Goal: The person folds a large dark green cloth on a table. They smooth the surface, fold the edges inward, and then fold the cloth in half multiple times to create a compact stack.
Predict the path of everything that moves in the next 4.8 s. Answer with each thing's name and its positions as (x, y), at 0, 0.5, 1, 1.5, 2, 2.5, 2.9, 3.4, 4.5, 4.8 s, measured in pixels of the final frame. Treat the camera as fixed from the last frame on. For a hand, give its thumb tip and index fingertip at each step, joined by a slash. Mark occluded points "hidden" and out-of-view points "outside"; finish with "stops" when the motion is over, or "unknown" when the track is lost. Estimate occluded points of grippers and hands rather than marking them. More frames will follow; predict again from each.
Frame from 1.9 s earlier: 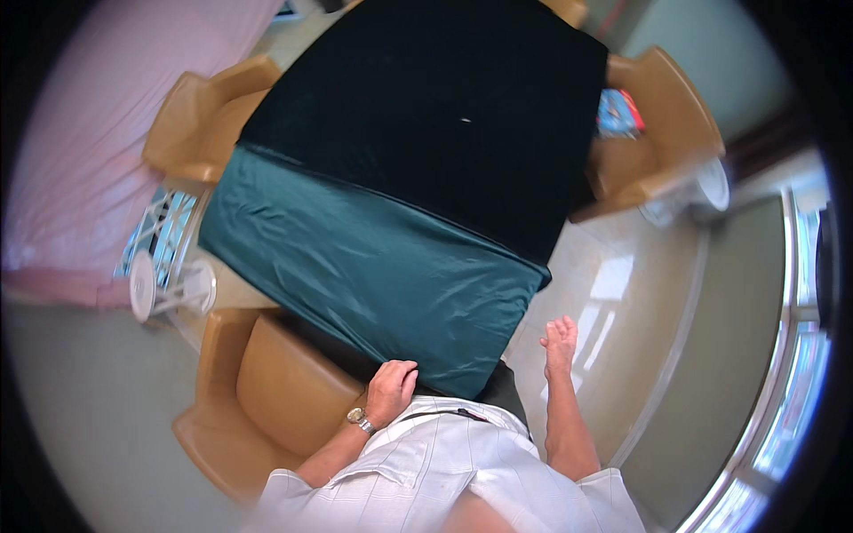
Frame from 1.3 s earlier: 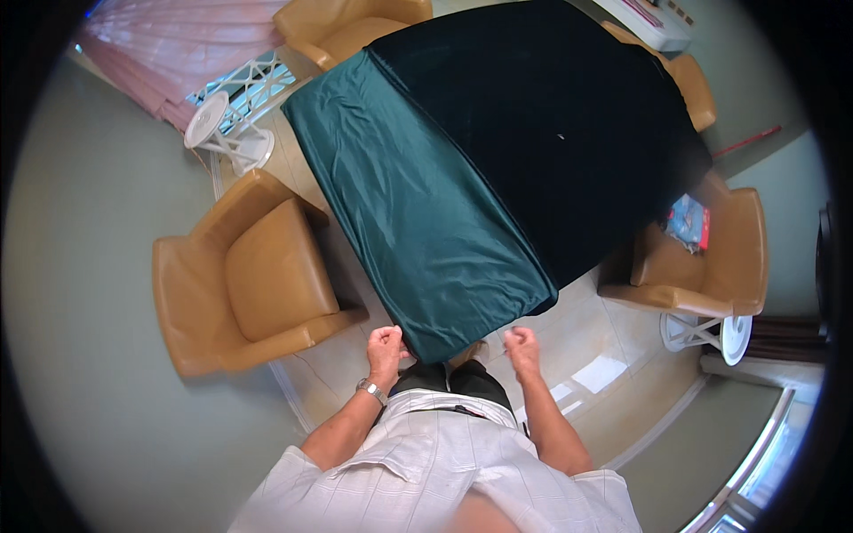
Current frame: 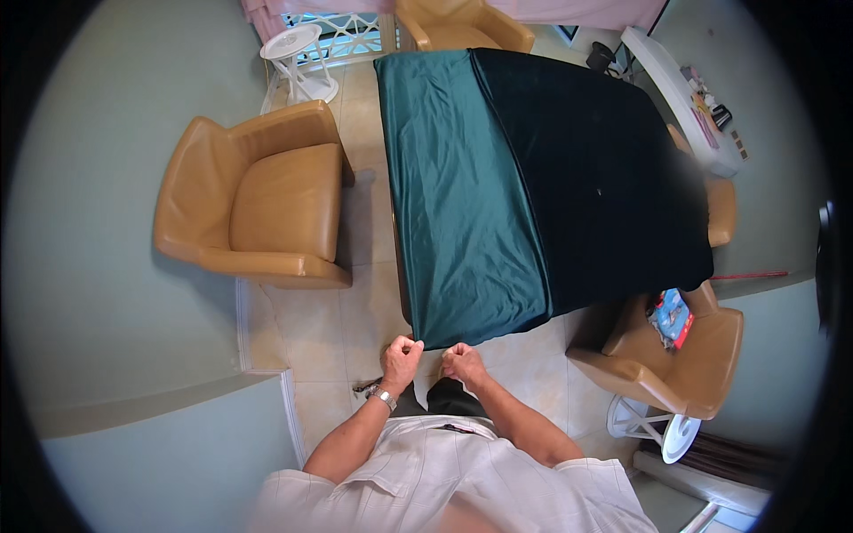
large dark green velvet cloth: (530, 189) (537, 189) (541, 190) (543, 191) (535, 187) (530, 164) (529, 158) (537, 149) (529, 180) (533, 182)
left hand: (420, 343)/(413, 349) (429, 327)/(421, 325) (410, 334)/(407, 337) (423, 335)/(416, 341) (415, 351)/(404, 351) (417, 188)/(424, 166) (402, 159)/(406, 133) (443, 133)/(454, 114) (375, 97)/(391, 88) (385, 100)/(391, 99)
right hand: (443, 356)/(447, 355) (443, 361)/(444, 362) (451, 361)/(452, 364) (483, 289)/(487, 282) (447, 285)/(451, 267) (393, 233)/(407, 209) (391, 275)/(405, 250) (411, 176)/(432, 157) (383, 281)/(407, 277) (397, 277)/(407, 273)

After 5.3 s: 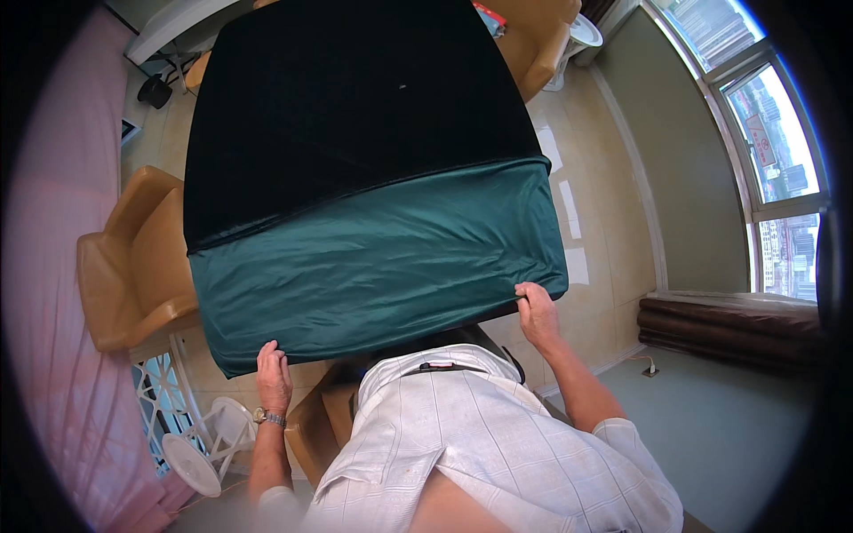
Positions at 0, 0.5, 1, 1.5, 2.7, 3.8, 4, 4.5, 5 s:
large dark green velvet cloth: (371, 167) (370, 158) (351, 165) (349, 163) (340, 170) (341, 176) (339, 175) (341, 177) (350, 178)
left hand: (284, 360)/(280, 354) (265, 356)/(260, 339) (316, 360)/(296, 335) (303, 346)/(301, 325) (253, 365)/(251, 344) (270, 368)/(293, 351) (284, 362)/(304, 352) (297, 364)/(303, 360) (301, 367)/(302, 363)
right hand: (522, 300)/(521, 293) (532, 301)/(528, 288) (537, 296)/(532, 285) (541, 300)/(537, 290) (304, 362)/(276, 331) (401, 333)/(384, 321) (402, 334)/(384, 322) (385, 368)/(386, 365) (435, 321)/(431, 335)

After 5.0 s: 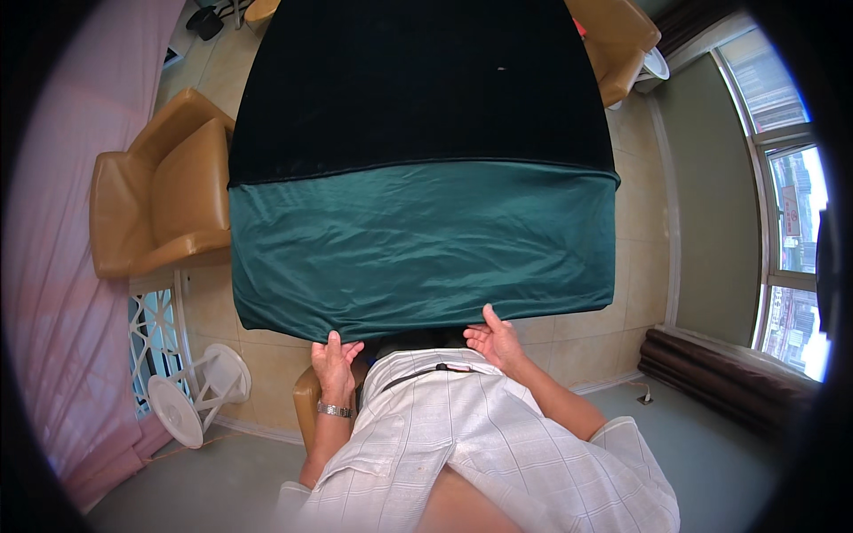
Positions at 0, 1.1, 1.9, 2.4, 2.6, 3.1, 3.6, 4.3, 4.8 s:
large dark green velvet cloth: (421, 144) (404, 145) (401, 143) (401, 143) (401, 143) (401, 143) (403, 142) (414, 140) (410, 142)
left hand: (333, 331)/(334, 327) (414, 291)/(409, 290) (430, 287)/(424, 280) (434, 286)/(428, 285) (433, 288)/(428, 287) (430, 290)/(426, 288) (433, 290)/(430, 288) (373, 326)/(375, 327) (319, 323)/(335, 323)
right hand: (484, 307)/(475, 321) (493, 303)/(488, 319) (489, 310)/(492, 316) (488, 310)/(496, 318) (491, 307)/(495, 318) (491, 306)/(495, 316) (486, 309)/(486, 317) (492, 302)/(480, 310) (493, 299)/(480, 309)

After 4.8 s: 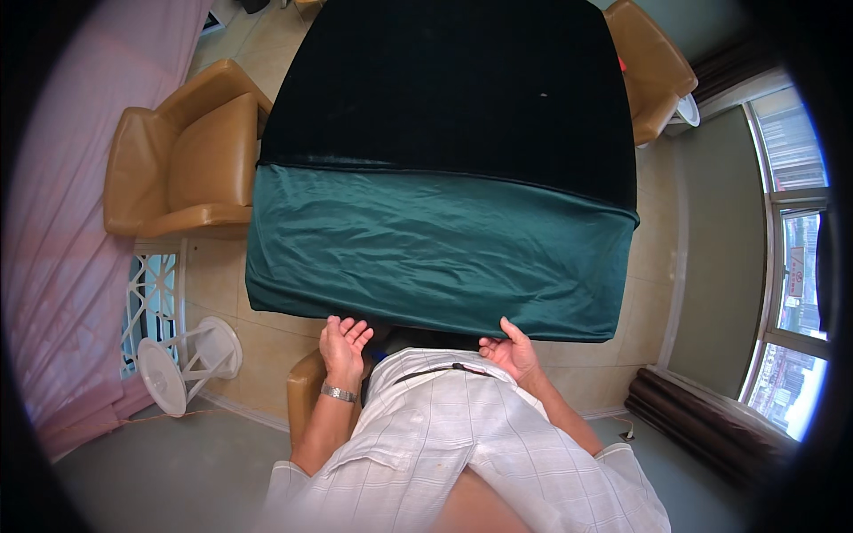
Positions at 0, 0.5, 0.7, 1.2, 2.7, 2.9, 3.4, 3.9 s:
large dark green velvet cloth: (448, 152) (446, 152) (445, 153) (449, 152) (453, 159) (453, 157) (433, 148) (417, 152)
left hand: (328, 314)/(343, 317) (359, 316)/(372, 318) (369, 311)/(379, 314) (363, 325)/(370, 334) (374, 336)/(378, 337) (361, 325)/(364, 323) (257, 294)/(268, 293) (253, 294)/(260, 298)
right hand: (504, 318)/(489, 325) (504, 320)/(491, 325) (507, 317)/(490, 327) (508, 325)/(489, 343) (477, 298)/(477, 296) (476, 296)/(476, 294) (481, 292)/(481, 289) (492, 290)/(491, 287)

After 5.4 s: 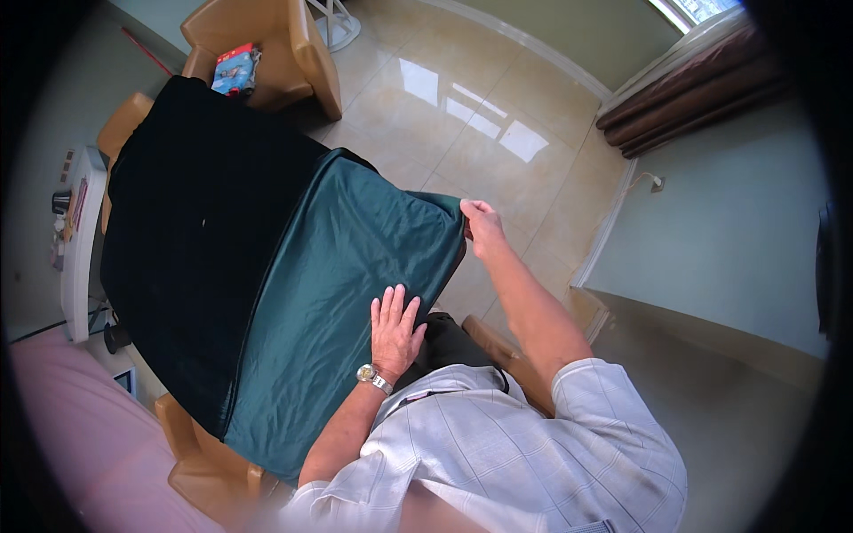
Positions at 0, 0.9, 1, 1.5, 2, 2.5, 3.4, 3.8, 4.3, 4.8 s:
large dark green velvet cloth: (267, 260) (270, 263) (269, 265) (268, 271) (267, 277) (251, 298) (244, 323) (236, 325) (245, 317) (259, 303)
left hand: (421, 328)/(417, 299) (424, 349)/(414, 323) (413, 362)/(402, 342) (403, 364)/(398, 361) (407, 367)/(403, 367) (360, 397)/(334, 392) (364, 432)/(339, 425) (352, 435)/(324, 433) (381, 388)/(368, 370) (374, 416)/(361, 412)
right hand: (463, 199)/(461, 208) (493, 206)/(495, 213) (492, 208)/(494, 215) (484, 211)/(480, 223) (485, 222)/(493, 219) (456, 264)/(463, 270) (432, 289)/(435, 299) (418, 282)/(413, 292) (438, 287)/(434, 299) (447, 293)/(449, 306)

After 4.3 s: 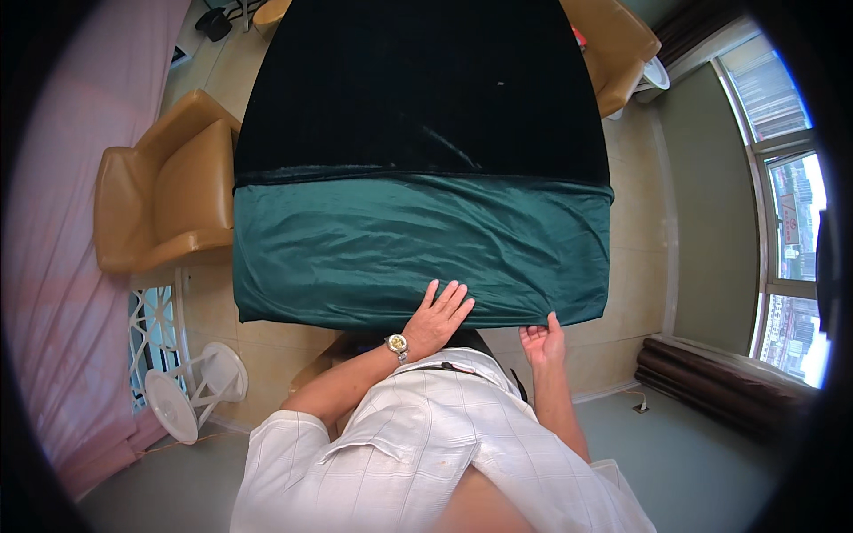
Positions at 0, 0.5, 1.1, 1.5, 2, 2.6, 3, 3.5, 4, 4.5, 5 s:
large dark green velvet cloth: (422, 151) (425, 157) (418, 161) (419, 160) (427, 144) (424, 63) (422, 73) (416, 75) (414, 64) (408, 71) (402, 68)
left hand: (451, 322)/(468, 301) (424, 335)/(427, 321) (327, 323)/(335, 312) (323, 328)/(333, 318) (283, 317)/(289, 310) (267, 97)/(283, 115) (309, 77)/(313, 91) (313, 74)/(312, 91) (320, 62)/(326, 77) (336, 175)/(343, 180) (326, 176)/(337, 190)
right hand: (553, 310)/(541, 312) (544, 318)/(536, 326) (541, 314)/(536, 326) (541, 315)/(535, 326) (565, 301)/(560, 314) (596, 127)/(593, 141) (532, 83)/(532, 94) (532, 83)/(532, 94) (536, 73)/(532, 88) (513, 159)/(513, 166) (530, 176)/(521, 192)

